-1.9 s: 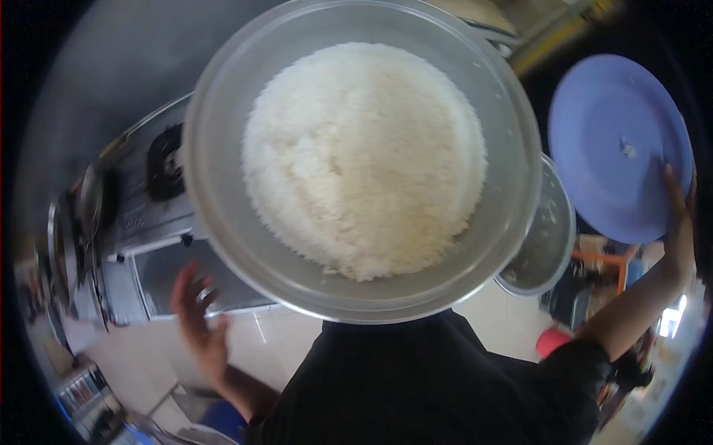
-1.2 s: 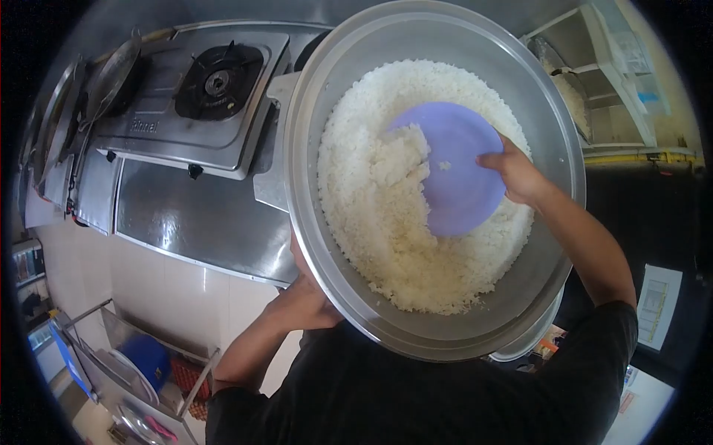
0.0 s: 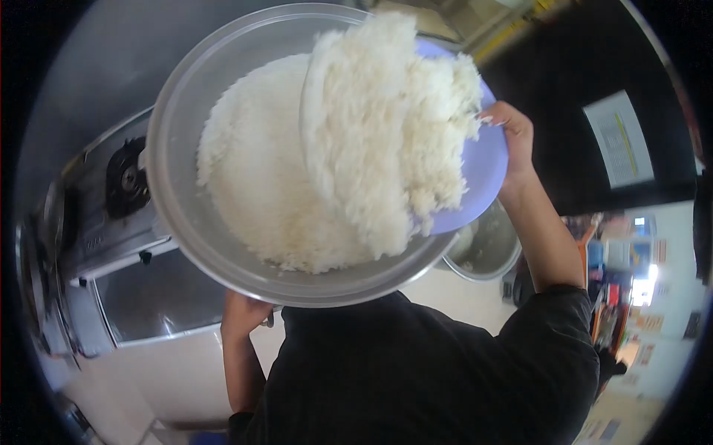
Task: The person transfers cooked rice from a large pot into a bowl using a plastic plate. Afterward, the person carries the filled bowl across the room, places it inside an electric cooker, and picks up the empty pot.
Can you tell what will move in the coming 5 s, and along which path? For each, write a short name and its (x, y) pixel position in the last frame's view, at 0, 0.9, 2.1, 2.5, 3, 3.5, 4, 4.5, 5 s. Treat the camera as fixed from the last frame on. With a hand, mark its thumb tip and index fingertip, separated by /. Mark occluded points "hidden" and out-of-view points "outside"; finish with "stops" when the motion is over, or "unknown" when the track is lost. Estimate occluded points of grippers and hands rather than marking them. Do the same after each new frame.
purple plastic plate: (457, 139) (510, 211) (461, 254) stops
left hand: (278, 293)/(267, 269) (217, 315)/(205, 291) outside outside outside unknown
right hand: (484, 114)/(465, 114) (527, 219)/(512, 185) (499, 266)/(509, 257) (117, 391)/(116, 391) unknown

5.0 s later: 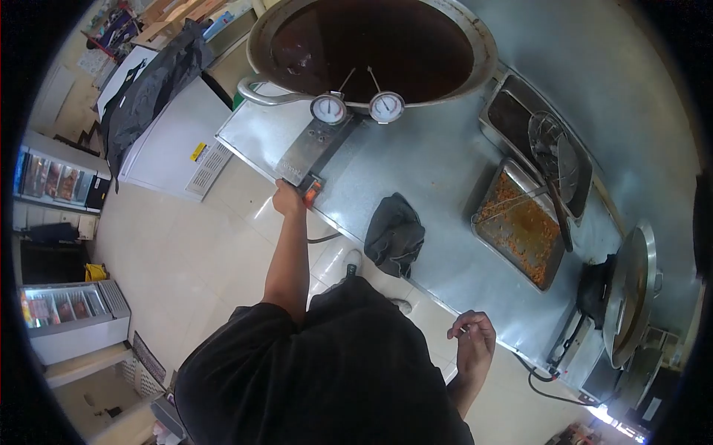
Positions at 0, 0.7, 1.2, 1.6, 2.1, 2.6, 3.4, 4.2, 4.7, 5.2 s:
left hand: (276, 179)/(292, 190) (283, 180)/(293, 182) (288, 180)/(298, 176) (290, 179)/(301, 177) (293, 175)/(305, 175) (344, 215)/(345, 205) (512, 385)/(508, 380) (560, 402)/(557, 401) (566, 405)/(565, 402) (572, 415)/(569, 414)
right hand: (477, 325)/(466, 321) (483, 345)/(475, 341) (485, 356)/(480, 353) (501, 362)/(494, 360) (495, 351)/(485, 348) outside outside outside (632, 419)/(629, 422) (629, 408)/(630, 403)

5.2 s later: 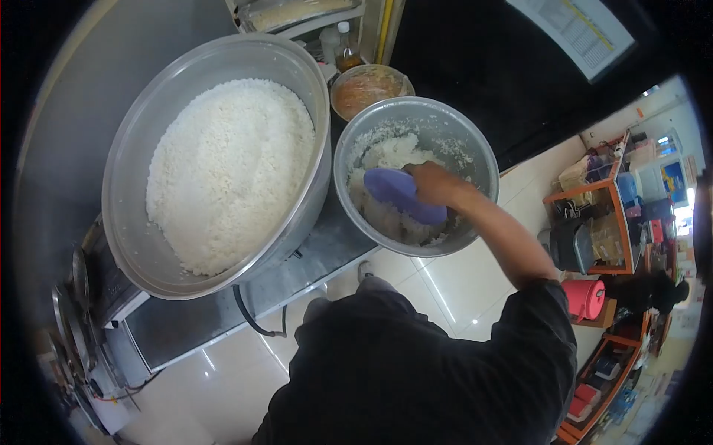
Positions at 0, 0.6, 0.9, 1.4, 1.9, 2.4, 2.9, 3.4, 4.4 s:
purple plastic plate: (403, 195) (393, 141) (384, 176) (387, 187) (422, 164) (195, 89) (193, 125) (175, 138) (442, 92)
left hand: (295, 355)/(294, 353) (297, 348)/(293, 343) (293, 354)/(286, 350) (268, 348)/(272, 344) (274, 365)/(278, 362) (195, 315)/(167, 302) (223, 303)/(212, 279) (227, 303)/(194, 267) (229, 297)/(218, 281)
right hand: (421, 188)/(408, 169) (408, 146)/(396, 141) (416, 170)/(401, 162) (418, 184)/(400, 176) (453, 151)/(447, 129) (244, 38)/(256, 24) (224, 105)/(229, 94) (180, 88)/(192, 101) (521, 77)/(516, 80)

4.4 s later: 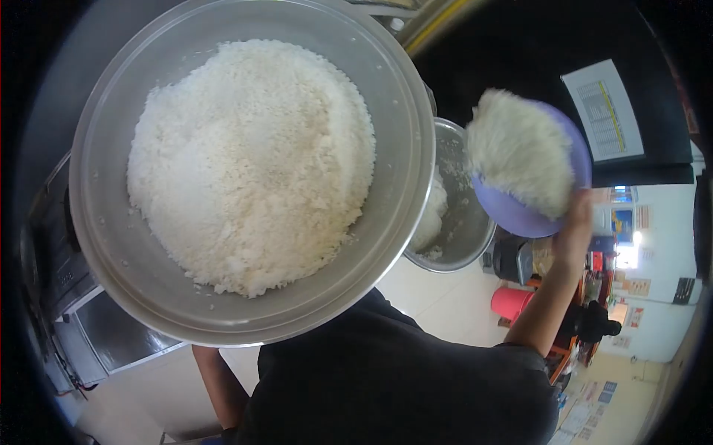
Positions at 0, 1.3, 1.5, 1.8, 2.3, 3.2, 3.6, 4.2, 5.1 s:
purple plastic plate: (531, 168) (253, 172) (251, 185) (247, 206) (237, 196) (505, 183) (558, 140) (291, 59) (292, 159)
left hand: (234, 307)/(217, 286) (235, 315)/(215, 280) (237, 315)/(210, 277) (241, 314)/(191, 266) (208, 298)/(154, 274) unknown
right hand: (585, 185)/(568, 170) (221, 104)/(245, 127) (214, 121)/(241, 145) (211, 147)/(238, 164) (194, 151)/(224, 150) (519, 189)/(525, 159) (591, 145)/(593, 130) (261, 23)/(284, 34) (249, 109)/(283, 123)

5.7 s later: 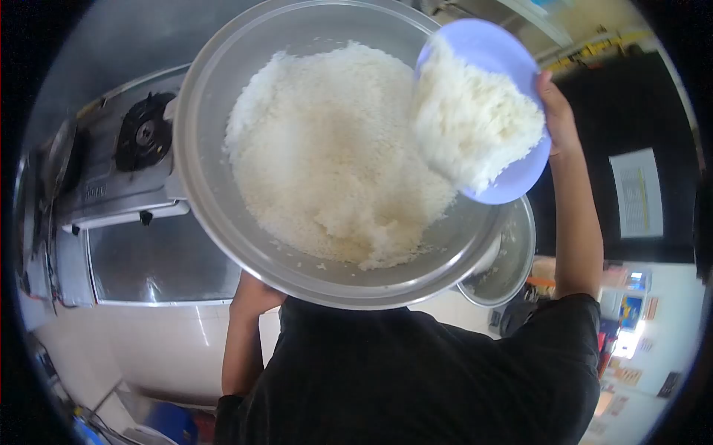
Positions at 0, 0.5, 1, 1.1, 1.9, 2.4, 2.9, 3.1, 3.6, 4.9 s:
purple plastic plate: (485, 111) (541, 224) (555, 131) (457, 122) (329, 153) (340, 182) (393, 127) (489, 128) (574, 260) (323, 111)
left hand: (293, 284)/(288, 256) (285, 279)/(277, 259) (291, 283)/(284, 249) (289, 282)/(268, 238) (301, 289)/(294, 244) (286, 250)/(263, 210) (291, 264)/(275, 230) (296, 286)/(290, 255) (273, 273)/(264, 249) (294, 290)/(292, 253)
right hand: (545, 69)/(509, 75) (559, 219)/(561, 205) (618, 122)/(609, 111) (507, 84)/(502, 81) (329, 93)/(329, 120) (335, 123)/(334, 150) (439, 60)/(409, 79) (549, 108)/(505, 101) (595, 269)/(592, 265) (355, 62)/(338, 84)

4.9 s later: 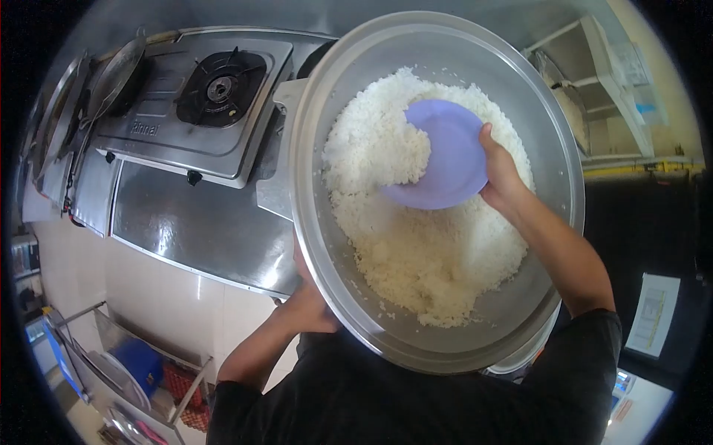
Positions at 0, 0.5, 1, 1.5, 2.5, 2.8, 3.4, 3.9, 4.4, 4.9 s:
purple plastic plate: (435, 154) (404, 164) (415, 211) (558, 223) (567, 304) (536, 296) (531, 288) (518, 297) (504, 299) (525, 320)
left hand: (343, 316)/(354, 281) (355, 320)/(356, 274) (358, 314)/(319, 241) (356, 316)/(315, 237) (322, 290)/(312, 262) (322, 281)/(310, 254) (307, 291)/(293, 267) (313, 284)/(302, 259) (314, 283)/(305, 258) (321, 292)/(316, 268)
right hand: (486, 120)/(456, 131) (422, 119)/(413, 119) (441, 166)/(423, 174) (612, 231)/(583, 209) (575, 314)/(578, 299) (542, 312)/(541, 297) (539, 296)/(535, 286) (531, 310)/(528, 292) (521, 307)/(514, 297) (540, 331)/(541, 312)

